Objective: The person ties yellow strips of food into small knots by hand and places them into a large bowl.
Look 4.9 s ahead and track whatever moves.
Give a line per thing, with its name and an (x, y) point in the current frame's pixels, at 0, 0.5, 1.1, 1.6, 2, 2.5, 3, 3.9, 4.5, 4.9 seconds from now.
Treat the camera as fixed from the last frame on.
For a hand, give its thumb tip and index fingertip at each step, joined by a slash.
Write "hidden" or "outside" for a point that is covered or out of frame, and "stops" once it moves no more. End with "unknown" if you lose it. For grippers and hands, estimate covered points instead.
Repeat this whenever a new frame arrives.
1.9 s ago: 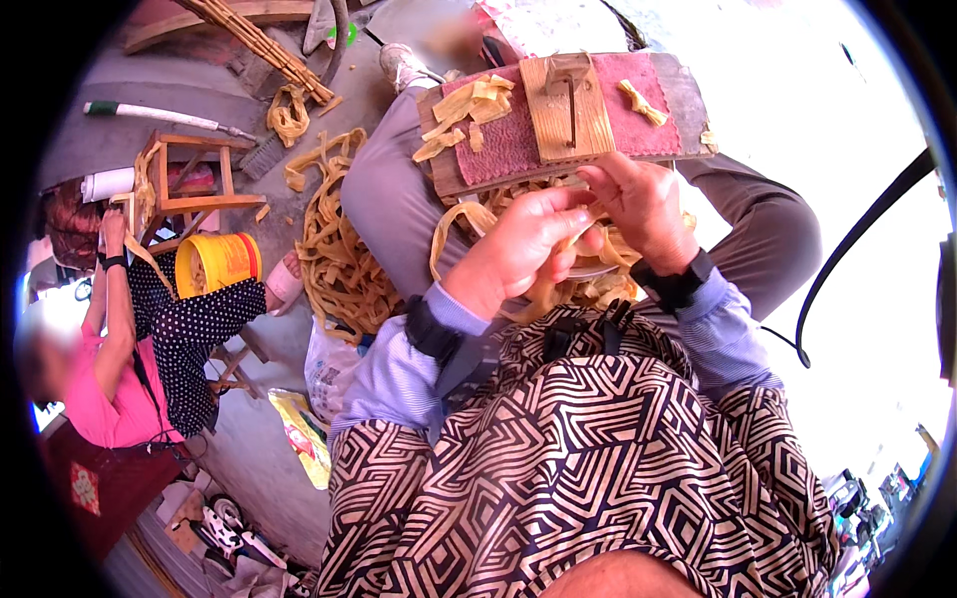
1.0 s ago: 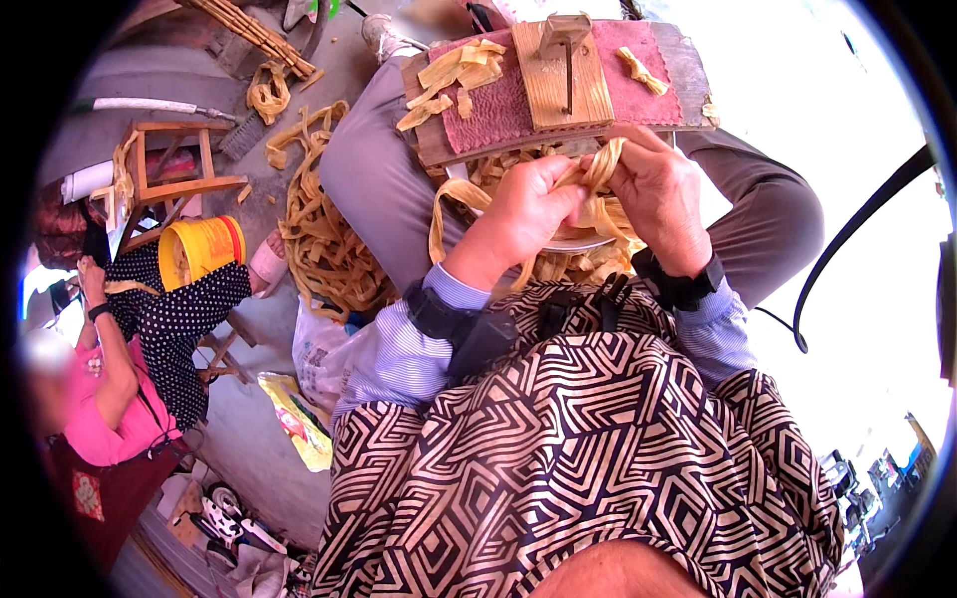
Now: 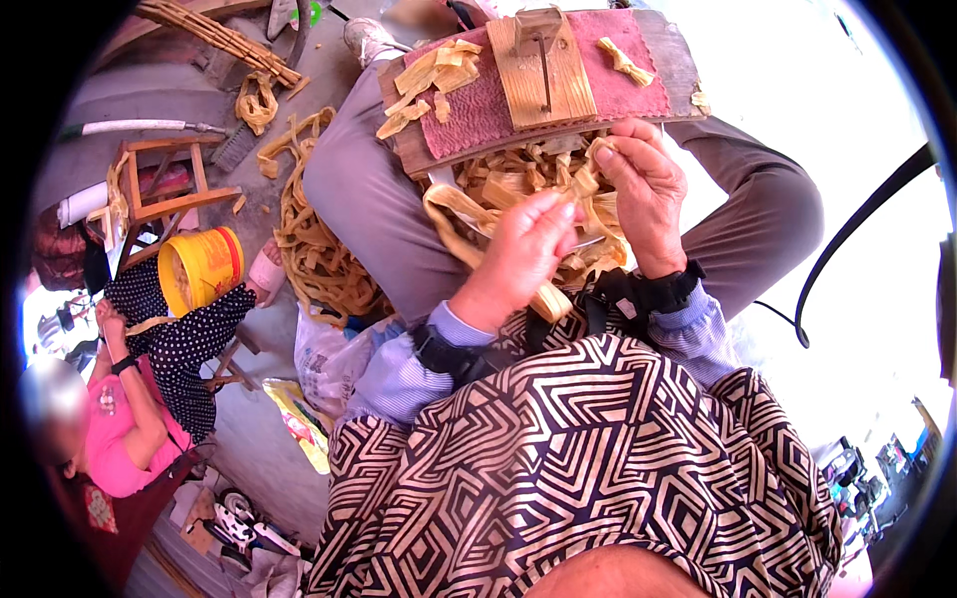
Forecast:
long yellow tofu skin strip: (586, 176) (577, 176) (580, 162) (552, 104) (552, 150) (574, 147) (596, 183) (577, 168) (596, 148) (574, 187)
left hand: (570, 200)/(580, 220) (550, 195)/(552, 182) (553, 162)/(547, 170) (534, 97)/(527, 91) (534, 149)/(550, 141) (558, 145)/(580, 140) (575, 116)/(595, 133) (561, 182)/(572, 147) (586, 179)/(595, 201) (554, 181)/(547, 180)
right hand: (598, 154)/(598, 146) (601, 169)/(608, 169) (609, 158)/(599, 152) (583, 97)/(580, 89) (561, 145)/(551, 116) (568, 123)/(565, 102) (578, 176)/(561, 190) (577, 160)/(548, 165) (605, 135)/(600, 133) (598, 152)/(594, 114)

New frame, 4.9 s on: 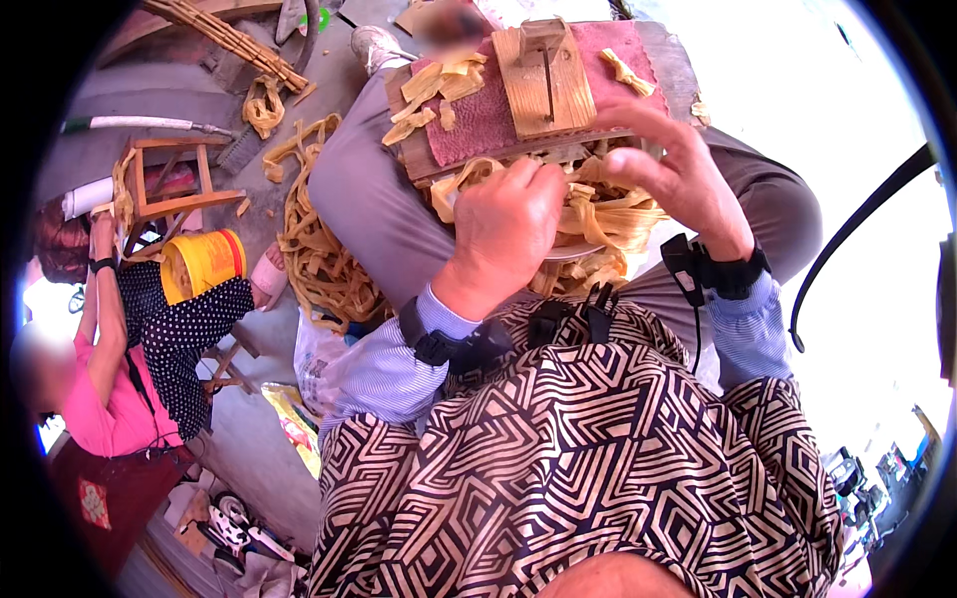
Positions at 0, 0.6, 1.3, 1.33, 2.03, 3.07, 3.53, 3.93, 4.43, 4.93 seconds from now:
long yellow tofu skin strip: (580, 194) (555, 95) (566, 191) (572, 188) (595, 138) (595, 151) (589, 188) (578, 173) (559, 107) (528, 91)
left hand: (559, 188)/(552, 187) (520, 103)/(525, 107) (567, 140)/(578, 155) (568, 141)/(578, 159) (599, 174)/(610, 165) (590, 155)/(592, 157) (561, 203)/(581, 225) (556, 191)/(554, 189) (532, 115)/(537, 116) (514, 97)/(508, 93)
right hand: (604, 158)/(601, 120) (601, 92)/(596, 82) (554, 132)/(552, 124) (563, 121)/(567, 119) (592, 138)/(583, 122) (596, 173)/(594, 165) (612, 158)/(606, 161) (639, 142)/(634, 127) (618, 107)/(636, 120) (628, 95)/(639, 103)

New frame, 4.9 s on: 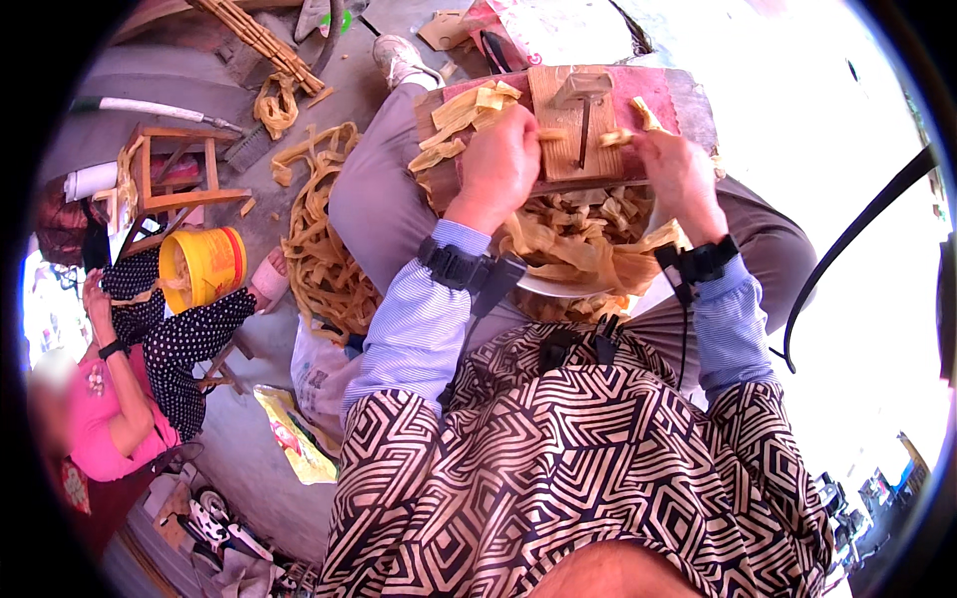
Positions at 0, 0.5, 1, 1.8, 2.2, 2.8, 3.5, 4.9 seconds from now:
long yellow tofu skin strip: (550, 135) (590, 240) (707, 326) (605, 235) (606, 234) (602, 229) (598, 241) (605, 229)
left hand: (537, 140)/(532, 135) (602, 209)/(608, 208) (662, 295)/(676, 289) (587, 246)/(605, 222) (601, 251)/(609, 211) (594, 232)/(602, 239) (592, 238)/(588, 246) (602, 241)/(600, 226)
right hand: (639, 145)/(647, 152) (601, 187)/(610, 176) (677, 350)/(665, 318) (601, 230)/(594, 258) (609, 246)/(601, 235) (605, 244)/(603, 236) (606, 250)/(605, 248) (612, 231)/(606, 230)

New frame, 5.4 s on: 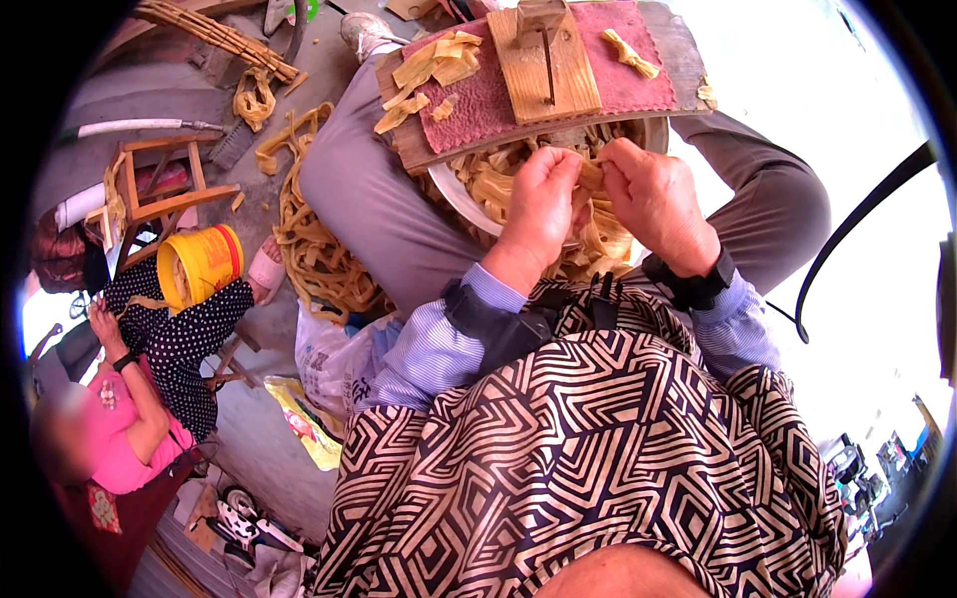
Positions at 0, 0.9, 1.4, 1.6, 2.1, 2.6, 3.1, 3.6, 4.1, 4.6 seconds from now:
long yellow tofu skin strip: (589, 176) (624, 188) (649, 226) (625, 224) (638, 277) (552, 95) (511, 94) (599, 202) (620, 133) (595, 173)
left hand: (576, 153)/(583, 166) (619, 201)/(614, 173) (642, 231)/(641, 215) (611, 235)/(609, 228) (565, 277)/(575, 244) (502, 99)/(503, 105) (488, 99)/(479, 109) (586, 217)/(594, 223) (635, 189)/(647, 158) (567, 180)/(583, 151)
right hand: (612, 163)/(620, 168) (621, 171)/(632, 202) (646, 220)/(661, 240) (637, 235)/(658, 247) (734, 246)/(735, 259) (634, 94)/(651, 110) (658, 113)/(665, 120) (600, 158)/(617, 163) (627, 133)/(610, 109) (585, 168)/(573, 188)

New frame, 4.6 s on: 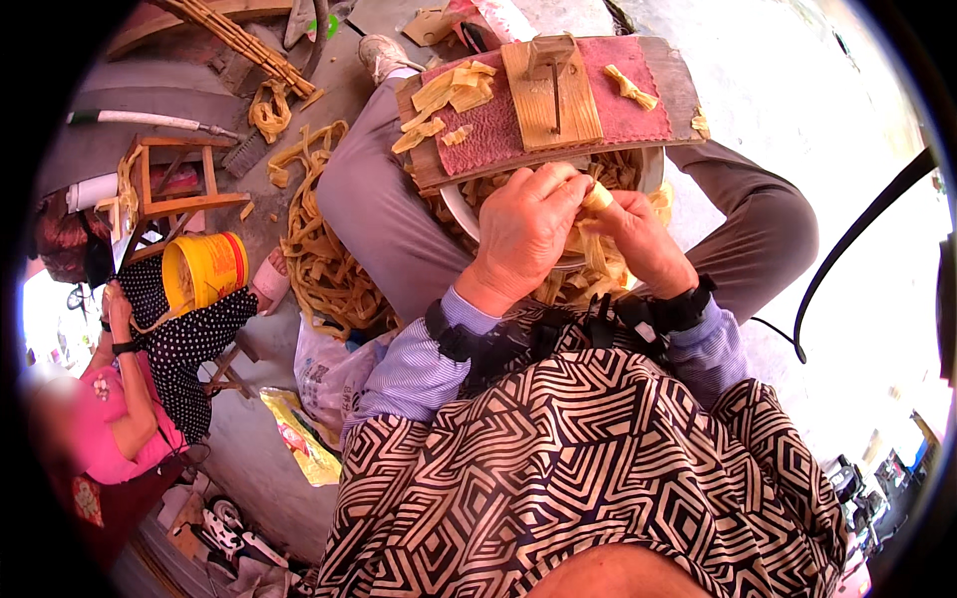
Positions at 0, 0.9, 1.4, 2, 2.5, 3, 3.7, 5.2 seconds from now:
long yellow tofu skin strip: (595, 196) (569, 217) (584, 185) (558, 114) (521, 99) (634, 120) (698, 160) (643, 159)
left hand: (569, 202)/(584, 174) (548, 240)/(548, 244) (547, 206)/(550, 190) (524, 117)/(525, 114) (527, 117)/(537, 119) (604, 148)/(614, 143) (647, 160)/(659, 173) (639, 176)/(627, 144)
right hand: (586, 191)/(574, 210) (659, 149)/(652, 142) (626, 201)/(635, 188) (598, 110)/(598, 103) (602, 171)/(591, 165) (602, 142)/(617, 77) (654, 157)/(626, 138) (634, 181)/(631, 162)

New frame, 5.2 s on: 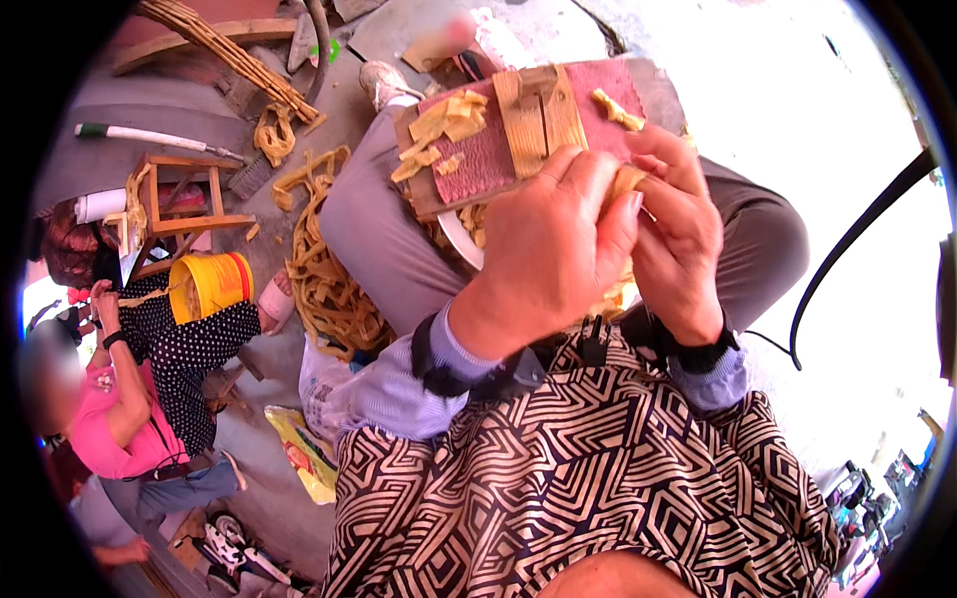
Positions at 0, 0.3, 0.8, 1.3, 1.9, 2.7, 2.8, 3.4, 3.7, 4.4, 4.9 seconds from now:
long yellow tofu skin strip: (625, 182) (623, 204) (586, 230) (549, 144) (589, 169) (588, 179) (587, 179) (594, 219) (596, 209) (580, 263) (559, 157)
left hand: (620, 200)/(609, 169) (593, 225)/(616, 249) (561, 230)/(559, 222) (529, 139)/(524, 134) (570, 187)/(568, 179) (593, 224)/(609, 197) (592, 223)/(607, 197) (586, 236)/(593, 200) (585, 197)/(584, 214) (573, 240)/(566, 236) (530, 164)/(536, 169)
right hand: (617, 204)/(614, 186) (638, 163)/(639, 147) (602, 214)/(601, 221) (576, 134)/(580, 133) (593, 118)/(607, 131) (591, 183)/(594, 182) (589, 183)/(596, 188) (588, 225)/(577, 217) (596, 217)/(595, 206) (597, 248)/(587, 226) (604, 149)/(591, 143)

